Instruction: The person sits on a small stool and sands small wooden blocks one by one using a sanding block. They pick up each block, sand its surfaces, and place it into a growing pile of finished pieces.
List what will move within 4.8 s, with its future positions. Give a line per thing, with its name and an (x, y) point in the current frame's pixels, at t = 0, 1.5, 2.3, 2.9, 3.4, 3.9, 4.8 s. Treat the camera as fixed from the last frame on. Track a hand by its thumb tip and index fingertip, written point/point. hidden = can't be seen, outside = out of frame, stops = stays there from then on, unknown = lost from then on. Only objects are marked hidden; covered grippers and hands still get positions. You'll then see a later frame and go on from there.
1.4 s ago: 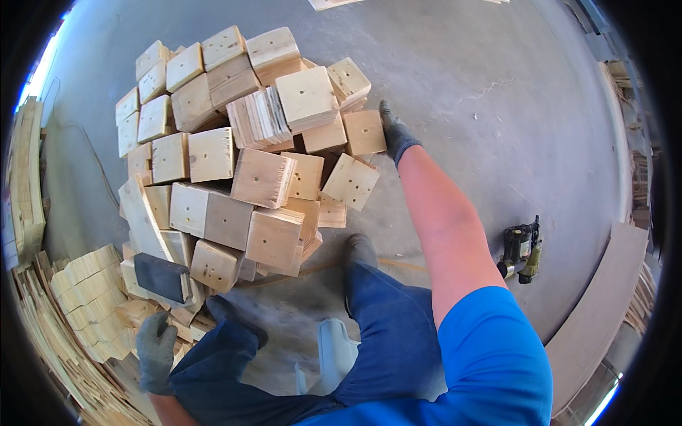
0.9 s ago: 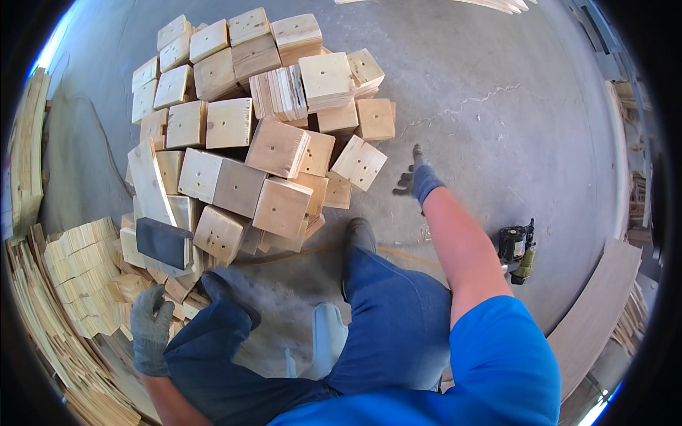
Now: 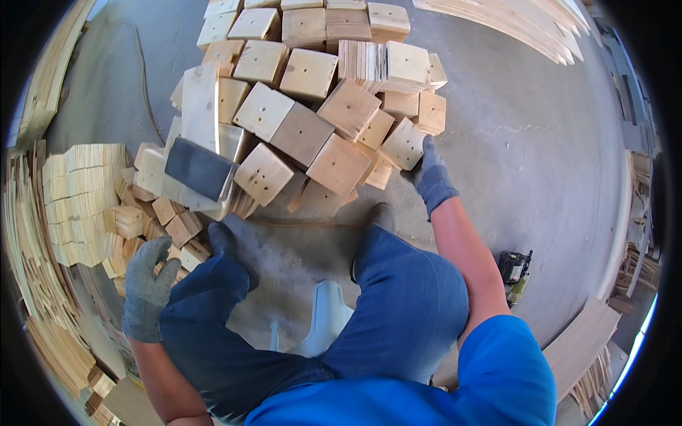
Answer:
black sanding block: (199, 168) (199, 168) (199, 168) (199, 168) (199, 168) (199, 168) (189, 117)
layered plywood block: hidden (136, 325) (134, 298) (152, 265) (159, 284) (122, 289) (136, 235)
left hand: (174, 263)/(166, 241) (140, 275)/(139, 252) (141, 288)/(115, 276) (161, 276)/(140, 259) (172, 292)/(151, 282) (135, 291)/(118, 268) (165, 244)/(125, 200)
right hand: (429, 135)/(413, 142) (365, 231)/(363, 166) (318, 167)/(321, 148) (298, 204)/(304, 173) (282, 199)/(285, 159) (209, 185)/(204, 114) (177, 140)/(213, 89)

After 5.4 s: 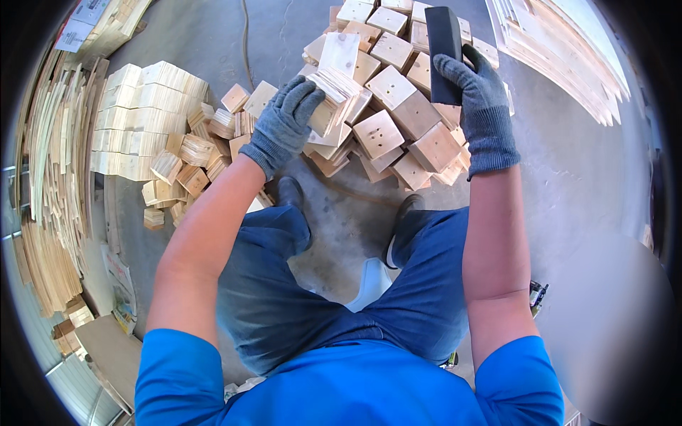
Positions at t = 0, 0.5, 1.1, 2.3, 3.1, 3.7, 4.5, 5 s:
black sanding block: (444, 55) (429, 59) (369, 98) (310, 95) (310, 109) (305, 56) (311, 53) (336, 115)
layered plywood block: (329, 100) (317, 111) (315, 110) (314, 116) (304, 122) (320, 107) (322, 107) (314, 107)
left hand: (303, 123)/(319, 92) (291, 153)/(294, 112) (332, 139)/(278, 103) (344, 125)/(308, 101) (325, 107)/(314, 96) (343, 120)/(316, 102) stops
right hand: (436, 57)/(449, 50) (419, 64)/(441, 50) (366, 127)/(390, 78) (316, 116)/(312, 77) (317, 129)/(311, 92) (311, 71)/(311, 43) (313, 71)/(320, 41) (337, 133)/(340, 94)

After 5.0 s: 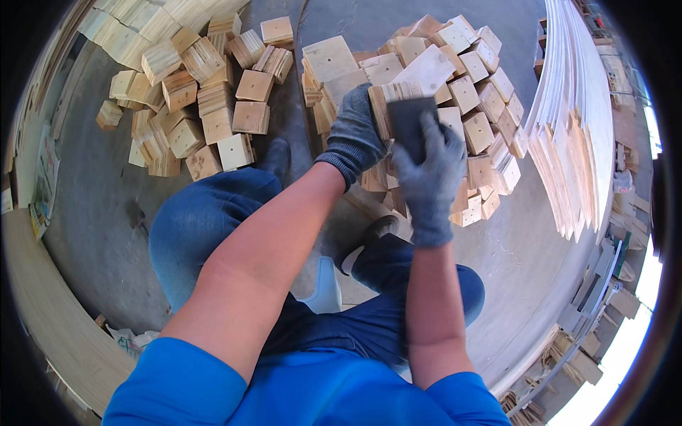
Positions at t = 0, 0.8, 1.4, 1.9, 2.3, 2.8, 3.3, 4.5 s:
black sanding block: (412, 128) (403, 120) (408, 148) (426, 62) (421, 149) (428, 68) (393, 131) (467, 161)
left hand: (394, 129)/(380, 91) (397, 126)/(384, 92) (391, 130)/(375, 89) (395, 131)/(384, 95) (394, 133)/(379, 91) (398, 133)/(388, 97) (405, 117)/(402, 98) (389, 136)/(361, 68)
right hand: (400, 143)/(426, 112) (391, 139)/(417, 105) (393, 163)/(421, 132) (415, 78)/(435, 57) (405, 167)/(434, 136) (414, 85)/(438, 62) (381, 156)/(402, 117) (459, 176)/(480, 155)

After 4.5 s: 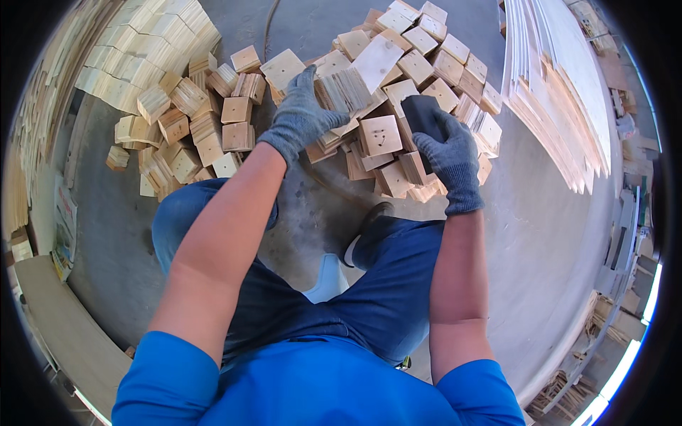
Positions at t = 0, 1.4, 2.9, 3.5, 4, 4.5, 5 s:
black sanding block: (424, 121) (422, 122) (423, 125) (412, 114) (366, 114) (368, 65) (348, 93)
left hand: (345, 119)/(308, 70) (339, 123)/(323, 71) (318, 69)/(309, 66) (336, 128)/(312, 70) (354, 121)/(332, 87) stops
right hand: (417, 136)/(438, 113) (416, 140)/(436, 112) (418, 144)/(438, 117) (401, 136)/(426, 106) (360, 139)/(372, 103) (362, 86)/(378, 58) (342, 114)/(354, 80)

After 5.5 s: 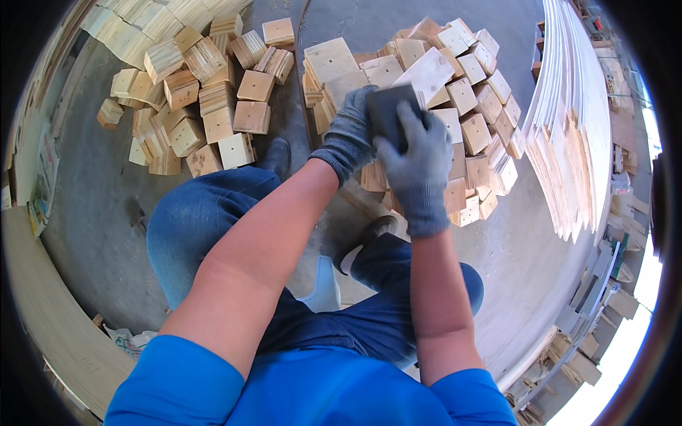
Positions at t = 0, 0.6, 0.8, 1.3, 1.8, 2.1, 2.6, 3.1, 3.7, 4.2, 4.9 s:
black sanding block: (394, 115) (427, 69) (420, 130) (434, 78) (409, 159) (425, 83) (409, 158) (422, 71) (424, 131) (461, 118) (485, 163)
layered plywood block: (390, 104) (400, 114) (394, 112) (399, 112) (400, 113) (396, 114) (402, 112) (397, 114) (396, 113) (400, 116) (388, 109)
left hand: (393, 137)/(380, 91) (393, 142)/(380, 91) (392, 142)/(377, 91) (394, 141)/(381, 93) (389, 132)/(378, 91) (392, 141)/(382, 93) (389, 140)/(380, 93) (394, 139)/(382, 92) (393, 140)/(379, 91) (393, 141)/(383, 97) (378, 135)/(363, 71)
right hand: (384, 139)/(404, 106) (414, 84)/(438, 64) (407, 146)/(432, 119) (421, 93)/(444, 75) (394, 177)/(421, 147) (414, 99)/(437, 77) (393, 176)/(421, 148) (409, 89)/(432, 67) (408, 148)/(436, 120) (452, 129)/(477, 109) (475, 172)/(498, 158)

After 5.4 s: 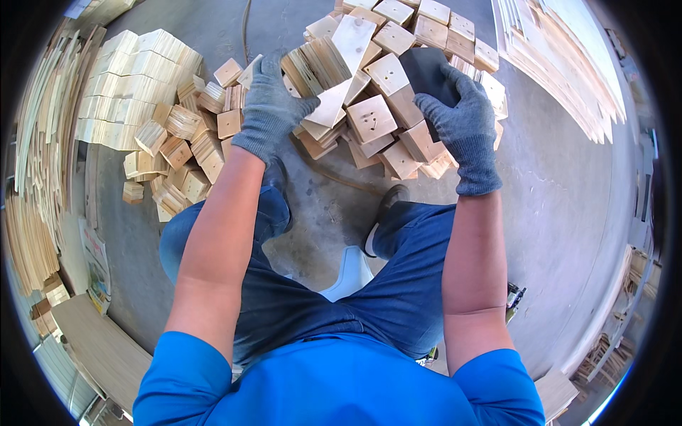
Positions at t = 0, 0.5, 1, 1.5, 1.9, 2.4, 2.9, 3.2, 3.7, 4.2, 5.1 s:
black sanding block: (428, 78) (420, 77) (395, 90) (350, 106) (332, 54) (345, 117) (333, 60) (358, 119) (332, 62) (331, 71) (308, 60)
layered plywood block: (314, 70) (319, 92) (322, 92) (325, 90) (325, 90) (333, 86) (331, 90) (335, 86) (328, 90) (326, 91) (323, 94)
left hand: (315, 101)/(284, 54) (318, 129)/(309, 97) (326, 125)/(283, 73) (338, 116)/(310, 80) (340, 111)/(311, 81) stops
right hand: (416, 96)/(444, 70) (411, 96)/(438, 69) (389, 112)/(412, 80) (350, 133)/(356, 93) (332, 71)/(337, 43) (341, 143)/(352, 104) (328, 82)/(337, 50) (349, 138)/(363, 104) (327, 85)/(338, 51) (327, 90)/(336, 56) (310, 81)/(315, 46)

